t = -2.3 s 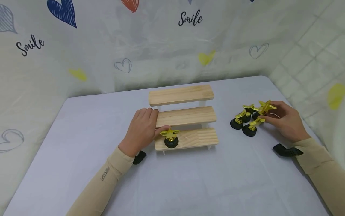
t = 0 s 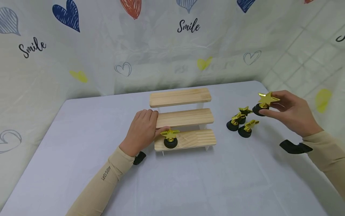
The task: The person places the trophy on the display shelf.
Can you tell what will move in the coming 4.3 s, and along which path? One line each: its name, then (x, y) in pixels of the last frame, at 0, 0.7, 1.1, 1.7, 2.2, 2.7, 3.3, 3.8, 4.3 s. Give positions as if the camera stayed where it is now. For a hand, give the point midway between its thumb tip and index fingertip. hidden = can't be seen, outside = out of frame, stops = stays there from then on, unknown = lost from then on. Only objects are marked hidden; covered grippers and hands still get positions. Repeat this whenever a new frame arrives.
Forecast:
gold star trophy with black base: (264, 104) (252, 109) (243, 113) (230, 121) (221, 127) (214, 130) (208, 133) (205, 134) (204, 134)
right hand: (269, 106) (259, 111) (251, 116) (237, 125) (228, 130) (222, 133) (215, 136) stops

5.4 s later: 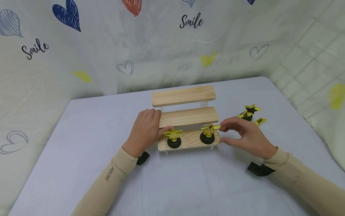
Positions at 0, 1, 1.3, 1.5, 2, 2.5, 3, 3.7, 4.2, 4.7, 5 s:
right hand: (228, 135) (263, 121) (266, 120) (266, 121) (262, 123) (259, 125) stops

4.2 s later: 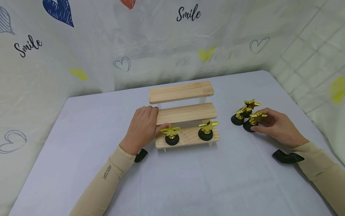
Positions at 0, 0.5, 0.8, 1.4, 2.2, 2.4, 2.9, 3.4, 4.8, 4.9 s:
gold star trophy with black base: (253, 122) (253, 121) (253, 120) (256, 116) (255, 109) (253, 107) (244, 101) (232, 96) (199, 99) (198, 99)
right hand: (258, 124) (258, 122) (259, 122) (261, 119) (264, 112) (262, 111) (253, 105) (242, 102) (206, 103) (205, 104)

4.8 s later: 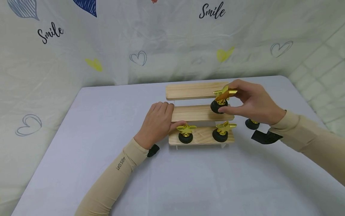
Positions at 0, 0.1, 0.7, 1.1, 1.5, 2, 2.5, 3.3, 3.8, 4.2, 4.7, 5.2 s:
gold star trophy with black base: (222, 100) (220, 100) (215, 102) (210, 103) (205, 104) (199, 104) (191, 106) (186, 107) stops
right hand: (227, 105) (225, 105) (220, 107) (215, 108) (210, 108) (202, 108) (193, 109) (188, 109) stops

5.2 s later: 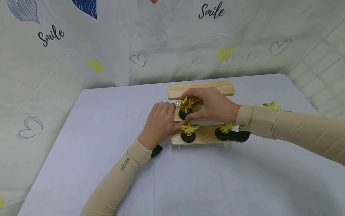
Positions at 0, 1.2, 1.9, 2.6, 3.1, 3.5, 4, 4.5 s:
right hand: (188, 110) (202, 102) (217, 99) (239, 91) (260, 86) (275, 83) (283, 89) (286, 97)

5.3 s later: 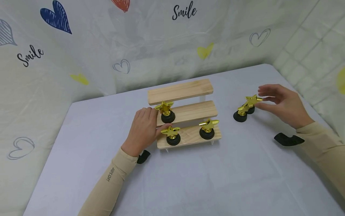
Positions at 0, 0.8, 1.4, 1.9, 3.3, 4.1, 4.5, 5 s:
gold star trophy with black base: (251, 104) (251, 104) (251, 103) (251, 104) (252, 104) (254, 101) (256, 99) (261, 93)
right hand: (263, 97) (260, 100) (258, 103) (255, 107) (257, 107) (260, 103) (264, 102) (270, 95)

